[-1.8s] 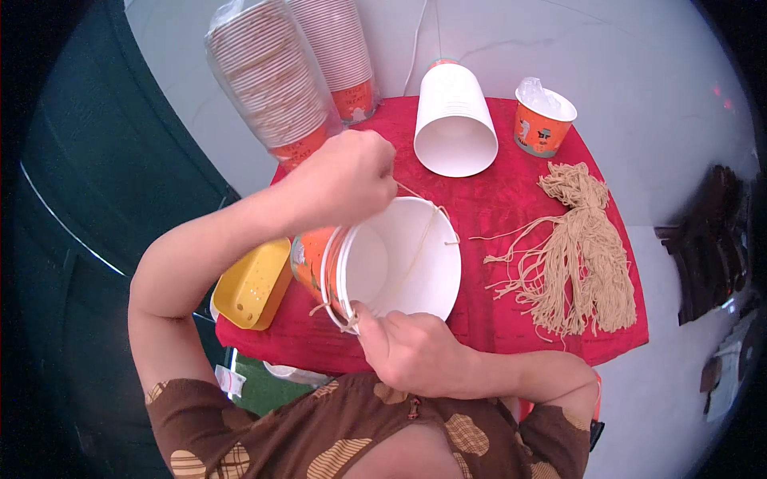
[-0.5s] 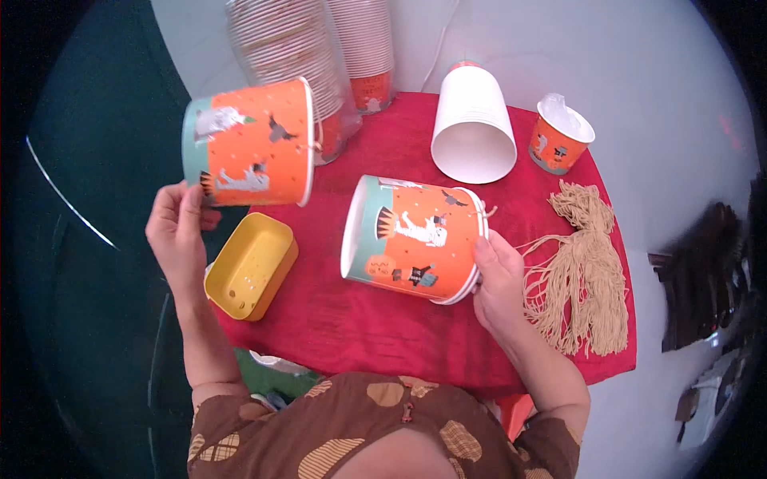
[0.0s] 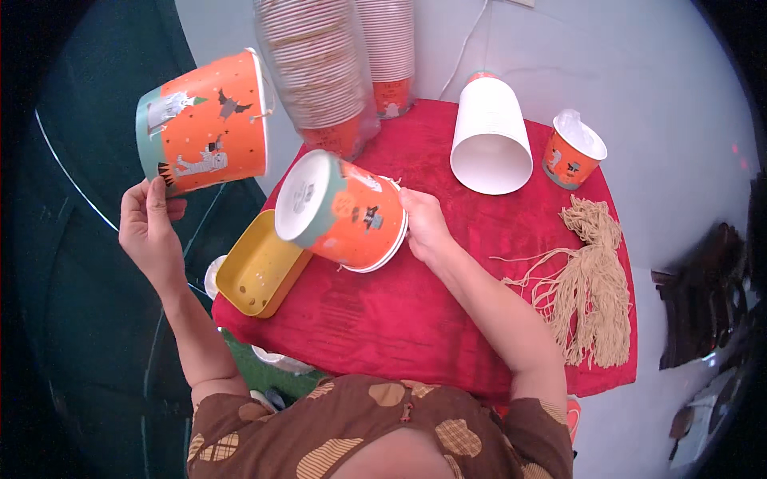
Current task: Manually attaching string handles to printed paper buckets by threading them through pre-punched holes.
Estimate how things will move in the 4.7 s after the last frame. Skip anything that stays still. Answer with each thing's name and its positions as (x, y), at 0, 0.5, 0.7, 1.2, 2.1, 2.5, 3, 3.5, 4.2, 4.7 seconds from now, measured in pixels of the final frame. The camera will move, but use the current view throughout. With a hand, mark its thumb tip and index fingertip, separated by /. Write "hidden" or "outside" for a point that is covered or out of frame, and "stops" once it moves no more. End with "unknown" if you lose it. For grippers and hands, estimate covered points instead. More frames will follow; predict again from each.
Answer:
orange printed paper bucket with string handle: (204, 123) (226, 126) (228, 133) (218, 138) (210, 140) (199, 145) (181, 143) (254, 131) (363, 125) (425, 104)
nested pair of orange buckets with string handles: (342, 212) (371, 211) (371, 211) (359, 210) (361, 187) (368, 128) (345, 163) (382, 175) (382, 200) (382, 200)
left hand: (154, 181)/(160, 182) (173, 177)/(178, 179) (173, 181)/(177, 181) (167, 188)/(172, 189) (162, 192)/(168, 195) (156, 198)/(161, 200) (141, 204)/(145, 205) (194, 172)/(195, 172) (292, 128)/(284, 130) (276, 107)/(283, 55)
right hand: (400, 183)/(384, 192) (414, 171)/(432, 147) (369, 207)/(406, 136) (361, 220)/(374, 148) (359, 208)/(352, 136) (349, 130)/(367, 73) (336, 167)/(356, 110) (368, 186)/(391, 130) (419, 165)/(402, 174) (503, 136)/(483, 127)

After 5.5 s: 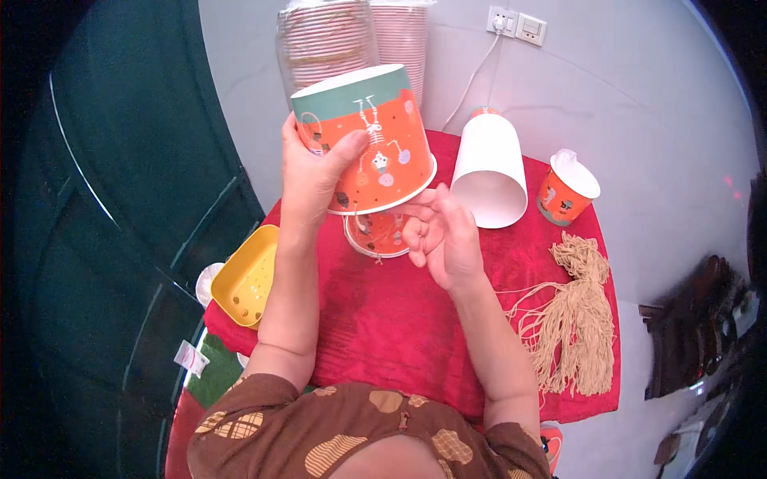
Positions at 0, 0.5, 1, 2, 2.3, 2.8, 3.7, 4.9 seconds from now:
orange printed paper bucket with string handle: (364, 140) (387, 152) (386, 144) (340, 133) (303, 129) (359, 146) (384, 172) (380, 184)
left hand: (364, 133)/(318, 110) (378, 153)/(348, 116) (378, 144)/(333, 113) (333, 132)/(297, 108) (312, 138)/(251, 109) (356, 155)/(326, 121) (380, 182)/(361, 137) (383, 190)/(355, 144)
right hand: (448, 182)/(405, 197) (457, 186)/(428, 193) (460, 188)/(419, 194) (437, 193)/(413, 192) (449, 190)/(427, 188) (448, 189)/(435, 186) (438, 202)/(444, 180) (407, 225)/(423, 185)

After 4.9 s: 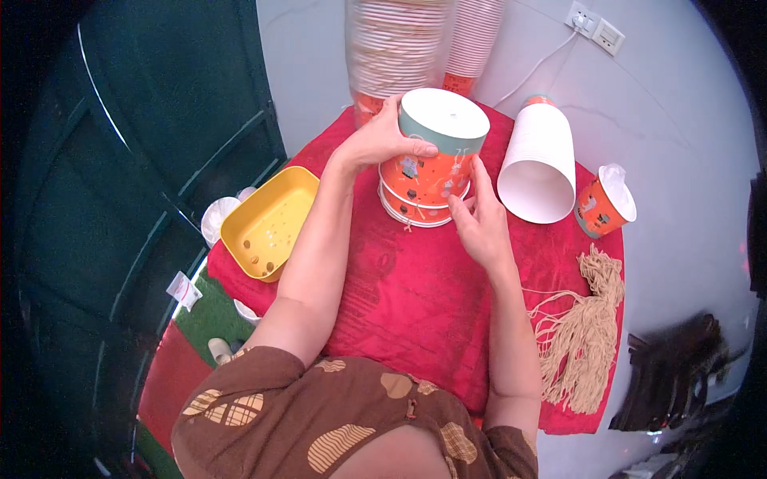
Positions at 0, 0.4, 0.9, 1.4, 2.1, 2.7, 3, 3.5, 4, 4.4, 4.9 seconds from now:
orange printed paper bucket with string handle: (434, 148) (433, 151) (430, 156) (444, 157) (442, 162) (441, 162) (442, 162) (442, 159) (442, 162) stops
left hand: (439, 155)/(411, 100) (438, 157)/(412, 102) (438, 159)/(417, 106) (463, 154)/(413, 109) (458, 167)/(413, 115) (453, 168)/(414, 113) (452, 167)/(415, 111) (450, 163)/(415, 105) (451, 168)/(417, 111) stops
right hand: (454, 199)/(478, 161) (457, 197)/(483, 155) (457, 200)/(484, 156) (476, 191)/(498, 162) (470, 226)/(466, 220) (462, 232)/(464, 219) (461, 232)/(463, 217) stops

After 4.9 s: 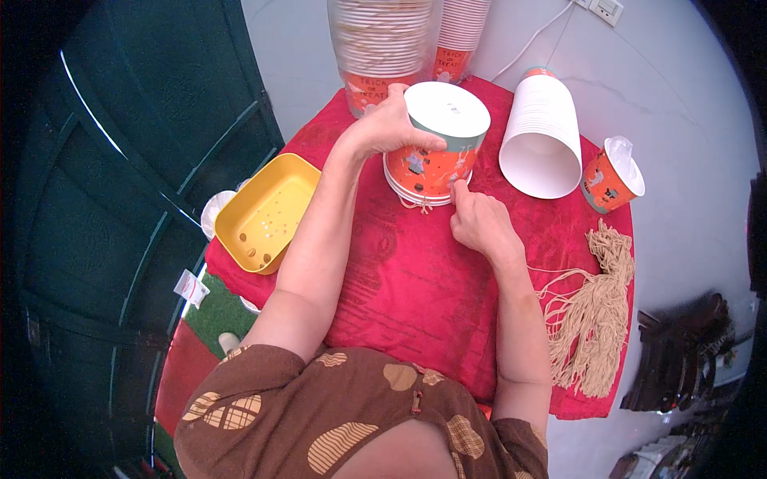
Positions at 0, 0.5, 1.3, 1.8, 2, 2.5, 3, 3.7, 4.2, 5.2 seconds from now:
left hand: (446, 148)/(413, 94) (440, 154)/(407, 99) (405, 190)/(404, 186) (412, 202)/(411, 196) (414, 204)/(411, 199) (407, 205)/(402, 200) (410, 207)/(412, 200) (403, 205)/(399, 201) (398, 204)/(397, 196) (403, 209)/(401, 204)
right hand: (463, 210)/(462, 193) (461, 210)/(461, 196) (479, 180)/(484, 163) (437, 152)/(448, 123) (436, 153)/(446, 125) (434, 151)/(447, 125) (434, 150)/(446, 125) (433, 146)/(445, 132) stops

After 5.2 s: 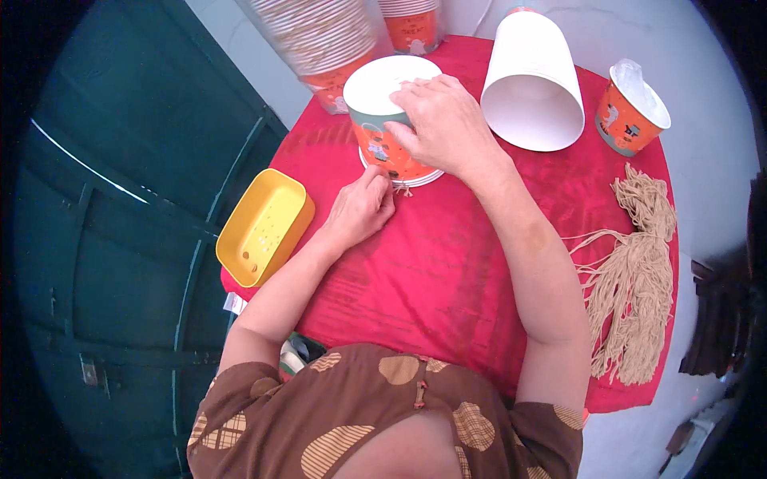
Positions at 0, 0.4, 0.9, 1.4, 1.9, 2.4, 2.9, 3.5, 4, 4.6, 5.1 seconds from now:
orange printed paper bucket with string handle: (395, 119) (395, 119) (395, 119) (395, 119) (395, 119) (408, 117) (381, 120) (370, 116) stops
nested pair of orange buckets with string handles: (403, 184) (403, 184) (403, 184) (403, 184) (403, 184) (419, 182) (402, 180) (392, 173) stops
left hand: (390, 195)/(384, 191) (375, 191)/(372, 183) (341, 176)/(348, 163) (371, 188)/(356, 185) (368, 182)/(358, 185) (378, 181)/(369, 142) (373, 183)/(356, 157) (394, 209)/(391, 202) (443, 197)/(438, 192) (512, 95)/(522, 79) (521, 73)/(524, 69)
right hand: (392, 123)/(401, 104) (394, 122)/(402, 102) (397, 122)/(399, 96) (401, 122)/(401, 95) (410, 125)/(404, 94) (474, 83)/(465, 81) (444, 82)/(429, 87) (507, 193)/(494, 195) (561, 216)/(548, 219) (539, 236)/(533, 236) (537, 238)/(534, 241)

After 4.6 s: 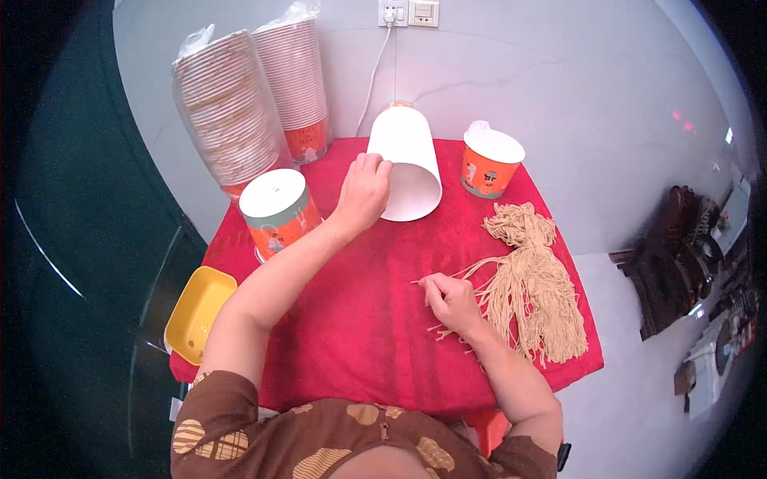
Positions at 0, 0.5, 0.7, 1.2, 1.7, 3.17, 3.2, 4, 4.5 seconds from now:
orange printed paper bucket without handle: (405, 189) (405, 190) (406, 189) (410, 203) (380, 244) (367, 257) (367, 258) (382, 251) (374, 253)
left hand: (383, 180)/(388, 166) (389, 162)/(391, 158) (387, 165)/(390, 159) (380, 180)/(378, 173) (331, 210)/(324, 216) (320, 249)/(316, 267) (320, 249)/(316, 267) (334, 269)/(328, 273) (326, 264)/(323, 268)
right hand: (428, 280)/(424, 283) (426, 282)/(425, 286) (426, 283)/(426, 288) (425, 282)/(425, 286) (425, 288)/(427, 276) (401, 304)/(401, 296) (402, 304)/(401, 297) (414, 293)/(417, 288) (406, 301)/(406, 295)

